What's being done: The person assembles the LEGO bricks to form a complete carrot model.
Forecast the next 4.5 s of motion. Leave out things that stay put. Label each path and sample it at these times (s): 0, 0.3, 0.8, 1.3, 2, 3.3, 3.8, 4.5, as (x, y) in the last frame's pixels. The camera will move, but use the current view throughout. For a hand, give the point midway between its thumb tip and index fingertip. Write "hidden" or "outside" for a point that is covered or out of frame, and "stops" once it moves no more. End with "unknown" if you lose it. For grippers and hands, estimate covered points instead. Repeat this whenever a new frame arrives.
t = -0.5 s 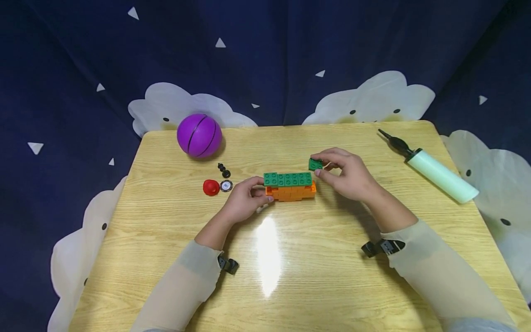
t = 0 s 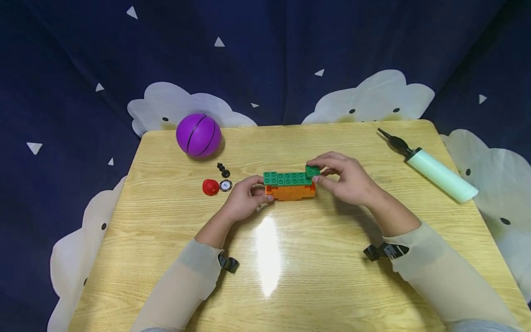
small green LEGO brick: (313, 172) (312, 174) (312, 175) (312, 176) (312, 175) (313, 175) (312, 172) (309, 160)
right hand: (314, 172) (312, 176) (312, 177) (311, 178) (311, 176) (317, 196) (314, 193) (312, 186)

